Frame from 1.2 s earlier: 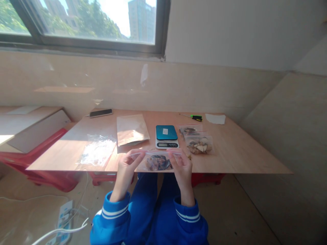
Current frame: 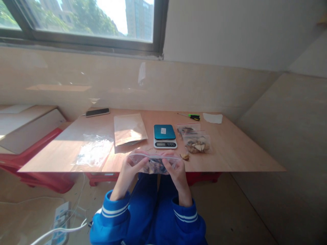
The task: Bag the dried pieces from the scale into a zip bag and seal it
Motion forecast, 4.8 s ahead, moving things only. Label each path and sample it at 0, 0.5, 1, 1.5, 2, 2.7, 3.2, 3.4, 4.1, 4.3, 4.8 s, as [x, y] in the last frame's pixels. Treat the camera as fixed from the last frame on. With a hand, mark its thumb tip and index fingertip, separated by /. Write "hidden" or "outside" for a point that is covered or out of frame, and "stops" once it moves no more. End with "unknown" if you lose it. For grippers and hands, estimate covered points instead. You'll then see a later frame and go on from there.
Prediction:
clear zip bag of dried pieces: [154, 164] [154, 164] [154, 164] [151, 166] [149, 164] [151, 168] [148, 168] [149, 169] [148, 166] [155, 164] [205, 144]
left hand: [147, 157]/[147, 156] [149, 158]/[147, 158] [149, 158]/[148, 157] [149, 160]/[149, 160] [148, 158]/[147, 159] [147, 157]/[148, 157] [146, 155]/[145, 159] [145, 157]/[147, 161] [134, 152]/[139, 158] [137, 154]/[143, 158] [138, 148]/[146, 154]
right hand: [164, 157]/[162, 157] [164, 158]/[163, 157] [163, 158]/[161, 157] [158, 158]/[157, 159] [163, 156]/[163, 150] [160, 159]/[160, 161] [157, 160]/[157, 162] [161, 159]/[159, 164] [159, 158]/[157, 163] [170, 159]/[167, 159] [215, 136]/[214, 137]

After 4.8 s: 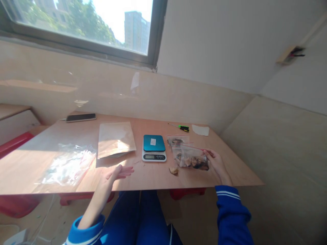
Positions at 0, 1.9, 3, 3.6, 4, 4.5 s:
small bunch of dried slices: hidden hidden hidden [128, 149] [128, 150] [136, 152]
left hand: [123, 164]/[132, 170] [115, 145]/[118, 138] [118, 147]/[122, 142] [119, 146]/[122, 141] stops
right hand: [203, 150]/[203, 151] [127, 157]/[121, 151] unknown

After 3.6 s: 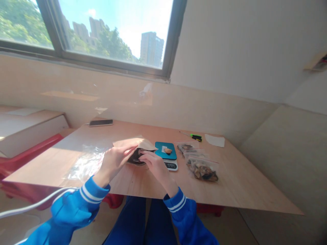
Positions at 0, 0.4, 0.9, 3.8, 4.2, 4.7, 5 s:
small bunch of dried slices: [142, 154] [142, 155] [149, 157] [167, 148] hidden hidden hidden
handful of dark dried pieces: hidden hidden hidden hidden [144, 153] [156, 149] [160, 147]
left hand: [133, 150]/[137, 146] [133, 150]/[137, 145] [133, 148]/[136, 144] [132, 155]/[134, 150] [133, 146]/[134, 143] [130, 144]/[130, 142] [128, 144]/[130, 141]
right hand: [144, 159]/[137, 160] [146, 158]/[140, 159] [155, 157]/[153, 157] [137, 160]/[127, 160] [148, 157]/[143, 149] unknown

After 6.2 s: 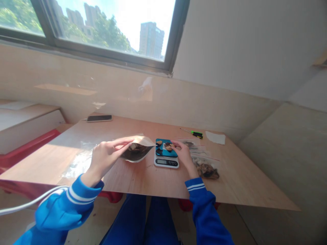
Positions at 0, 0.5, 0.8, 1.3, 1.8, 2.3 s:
left hand: [130, 144]/[130, 141] [130, 144]/[131, 140] [130, 143]/[130, 140] [134, 150]/[136, 146] [133, 150]/[136, 146] [132, 145]/[132, 142]
right hand: [172, 147]/[170, 142] [169, 146]/[167, 144] [167, 142]/[162, 141] [138, 155]/[130, 155] [138, 154]/[130, 155] [172, 154]/[169, 154]

